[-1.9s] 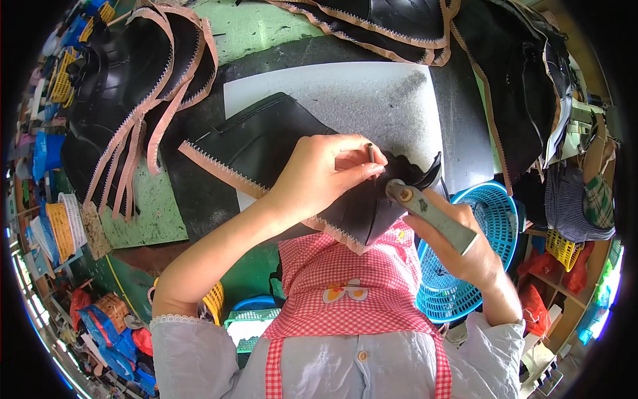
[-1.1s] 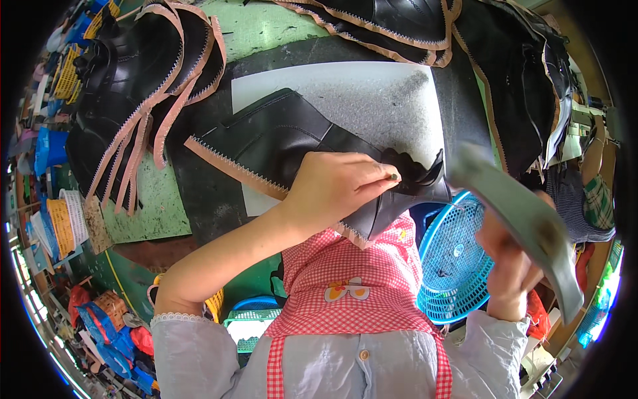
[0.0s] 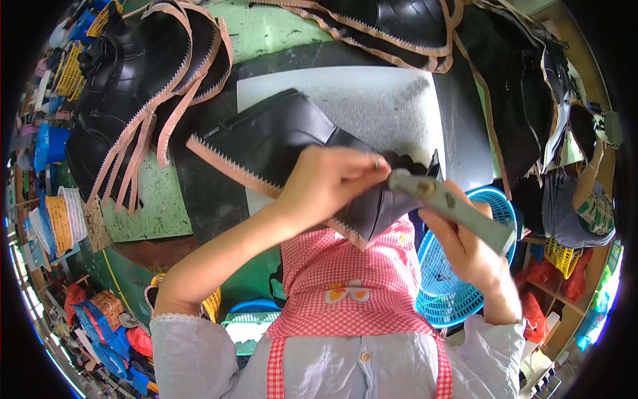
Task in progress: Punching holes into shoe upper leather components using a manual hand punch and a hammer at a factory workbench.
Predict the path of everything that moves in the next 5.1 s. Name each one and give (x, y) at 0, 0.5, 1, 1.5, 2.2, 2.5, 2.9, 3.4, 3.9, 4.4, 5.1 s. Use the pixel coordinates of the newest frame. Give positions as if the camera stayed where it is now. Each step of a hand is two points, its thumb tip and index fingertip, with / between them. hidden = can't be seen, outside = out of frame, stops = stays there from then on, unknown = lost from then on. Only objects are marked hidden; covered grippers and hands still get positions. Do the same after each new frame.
metal hammer with wooden handle: (451, 207) (436, 196) (508, 217) (431, 192) (431, 186) (464, 152) (409, 46) (451, 209) (452, 218) (446, 152) (450, 157)
small metal hand punch: (379, 165) (360, 142) (381, 167) (356, 143) (300, 128) (268, 121) (308, 123) (348, 126) (379, 130) (388, 149) (381, 117)
black leather shoe upper with tan trim: (304, 160) (313, 165) (308, 158) (312, 166) (309, 161) (315, 182) (130, 77) (124, 65) (130, 71) stops
black leather shoe upper with tan trim: hidden hidden hidden hidden hidden hidden (359, 6) (372, 101) (352, 149) (355, 145) (359, 151)
left hand: (376, 175)/(382, 165) (365, 151)/(372, 146) (373, 176)/(373, 166) (361, 155)/(365, 151) (380, 154)/(360, 123) (268, 137)/(233, 119) (124, 83)/(110, 87) (144, 78)/(133, 80) (373, 147)/(368, 129) (374, 152)/(379, 143) (388, 129)/(390, 123)
right hand: (421, 215)/(430, 206) (415, 206)/(418, 197) (437, 215)/(448, 192) (409, 204)/(411, 188) (410, 198)/(409, 187) (435, 152)/(446, 150) (419, 53)/(411, 27) (440, 188)/(433, 166) (439, 222)/(447, 204) (429, 162)/(432, 153) (432, 166)/(433, 161)

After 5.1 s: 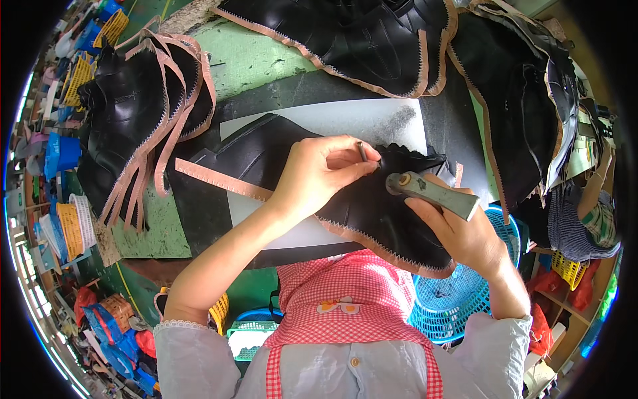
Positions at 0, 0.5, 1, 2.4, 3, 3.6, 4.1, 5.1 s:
metal hammer with wooden handle: (434, 195) (514, 204) (434, 199) (485, 202) (438, 178) (410, 212) (437, 97) (430, 256)
small metal hand punch: (363, 153) (379, 166) (364, 148) (369, 164) (346, 155) (340, 114) (353, 133) (380, 178)
black leather shoe upper with tan trim: (339, 190) (328, 185) (339, 194) (334, 191) (329, 188) (336, 183) (140, 113) (186, 171)
black leather shoe upper with tan trim: (349, 42) (349, 42) (349, 42) (349, 42) (349, 42) (349, 42) (349, 42) (362, 162)
left hand: (370, 166)/(373, 159) (381, 177)/(380, 167) (369, 161)/(374, 159) (359, 173)/(360, 162) (349, 165)/(353, 156) (352, 138)/(325, 119) (86, 130)/(70, 148) (366, 185)/(375, 174)
right hand: (412, 205)/(416, 198) (459, 217)/(466, 199) (413, 208)/(419, 200) (417, 208)/(417, 189) (414, 196)/(421, 175) (389, 220)/(401, 208) (407, 118)/(419, 103) (434, 258)/(430, 240)

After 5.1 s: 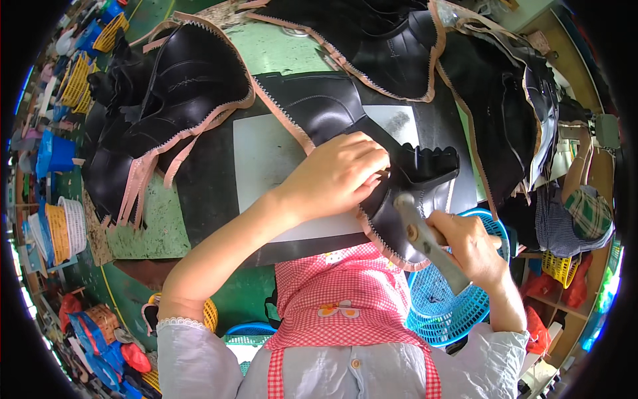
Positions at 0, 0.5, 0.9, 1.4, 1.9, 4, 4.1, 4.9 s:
metal hammer with wooden handle: (431, 244) (441, 191) (440, 193) (439, 198) (441, 196) (489, 167) (466, 172) (511, 170)
small metal hand punch: (384, 174) (389, 158) (393, 145) (398, 129) (392, 141) (387, 137) (388, 139) (393, 151)
left hand: (371, 181)/(380, 169) (363, 206)/(366, 195) (372, 199)/(373, 187) (400, 142)/(404, 132) (393, 151)/(398, 149) (387, 149)/(387, 143) (387, 154)/(388, 146) (384, 157)/(389, 146)
right hand: (434, 247)/(431, 229) (425, 197)/(438, 190) (421, 198)/(435, 192) (420, 200)/(433, 195) (423, 199)/(434, 193) (454, 184)/(456, 168) (427, 177)/(434, 162) (449, 179)/(455, 153)

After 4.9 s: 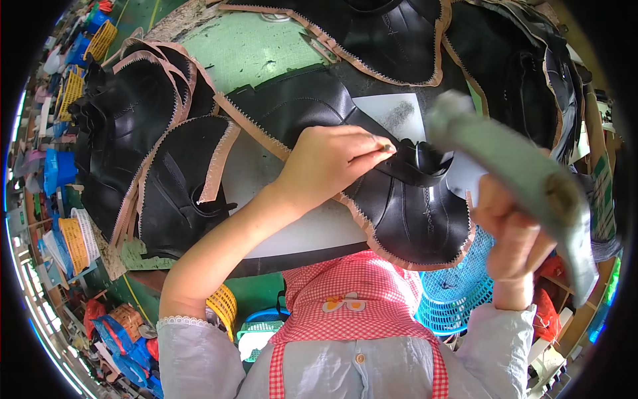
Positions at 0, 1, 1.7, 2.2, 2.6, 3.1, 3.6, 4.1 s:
metal hammer with wooden handle: (523, 180) (449, 177) (474, 107) (482, 154) stops
small metal hand punch: (386, 149) hidden (204, 135) hidden hidden hidden hidden hidden
black leather shoe upper with tan trim: (181, 190) (181, 190) (181, 190) (189, 192) hidden (102, 231) (84, 201) (41, 181)
black leather shoe upper with tan trim: (359, 168) (354, 161) (383, 193) (352, 201) (216, 293) (128, 123) (133, 145) (147, 111)
left hand: (376, 156)/(381, 143) (370, 158)/(372, 144) (224, 140)/(240, 129) (168, 191)/(145, 189) unknown
right hand: (449, 190)/(456, 158) (415, 187)/(415, 161) (467, 109)/(474, 100) (387, 157)/(403, 134) (311, 203)/(324, 187) (119, 134)/(96, 119) (138, 180)/(114, 168) (132, 167)/(118, 153)

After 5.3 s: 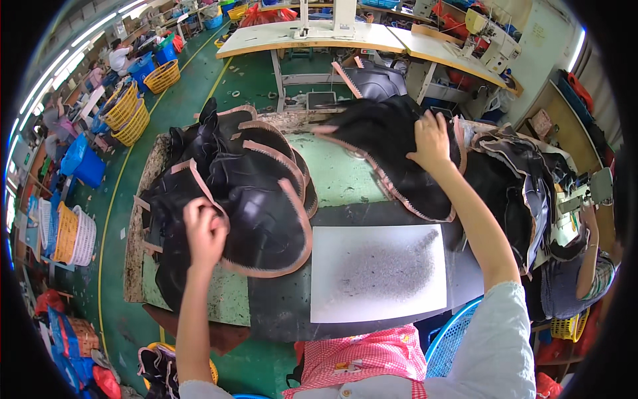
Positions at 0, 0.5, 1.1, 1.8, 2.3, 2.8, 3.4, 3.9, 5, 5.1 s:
metal hammer with wooden handle: (477, 252) (477, 252) (477, 252) (477, 252) (476, 241) (437, 323) (431, 280) (431, 283) (436, 278) (452, 271)
small metal hand punch: hidden hidden hidden hidden (388, 282) (384, 283) (382, 297) (398, 270) (387, 265) (393, 271)
black leather shoe upper with tan trim: hidden hidden (422, 191) (374, 286) (375, 288) (367, 289) (365, 286) (367, 284) (360, 286) (359, 286)
bundle of black leather shoe uppers: (399, 145) (444, 177) (418, 195) stops
left hand: (212, 225)/(207, 221) (208, 194)/(202, 189) (200, 208)/(204, 200) (364, 278)/(366, 267) (382, 286)/(385, 278) (379, 286)/(381, 279) (375, 295)/(376, 291) (392, 277)/(393, 270) (392, 275)/(393, 271) (395, 279)/(396, 272)
right hand: (406, 154)/(417, 125) (448, 170)/(439, 136) (432, 200)/(439, 186) (398, 286)/(399, 265) (475, 242)/(480, 233) (437, 326)/(438, 312) (423, 295)/(422, 284) (422, 299)/(420, 289) (429, 295)/(424, 282) (447, 290)/(442, 271)

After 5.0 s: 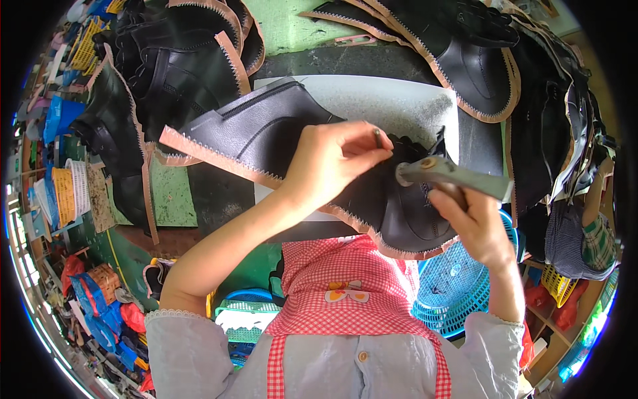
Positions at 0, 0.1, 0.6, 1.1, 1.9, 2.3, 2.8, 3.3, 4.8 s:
metal hammer with wooden handle: (454, 179) (486, 178) (441, 196) (480, 214) (438, 181) (440, 182) (468, 178) (419, 202) (415, 246)
small metal hand punch: (378, 139) (386, 149) (376, 134) (370, 132) (362, 129) (359, 131) (365, 143) (372, 89) hidden
black leather shoe upper with tan trim: (334, 168) (330, 167) (334, 167) (332, 165) (333, 166) (329, 165) (325, 165) (333, 180) (104, 159)
black leather shoe upper with tan trim: (451, 42) (451, 42) (451, 42) (451, 42) (451, 42) (451, 42) (451, 42) (451, 42) (370, 172)
left hand: (383, 156)/(386, 149) (388, 162)/(390, 152) (381, 145)/(386, 141) (385, 172)/(386, 161) (364, 142)/(367, 135) (364, 144)/(365, 135) (364, 154)/(366, 144) (380, 110)/(354, 103) (213, 152)/(216, 156)
right hand: (437, 200)/(432, 177) (466, 204)/(463, 168) (424, 208)/(427, 200) (449, 223)/(445, 203) (423, 201)/(422, 181) (411, 199)/(418, 184) (441, 199)/(440, 173) (401, 209)/(412, 204) (409, 245)/(403, 212)

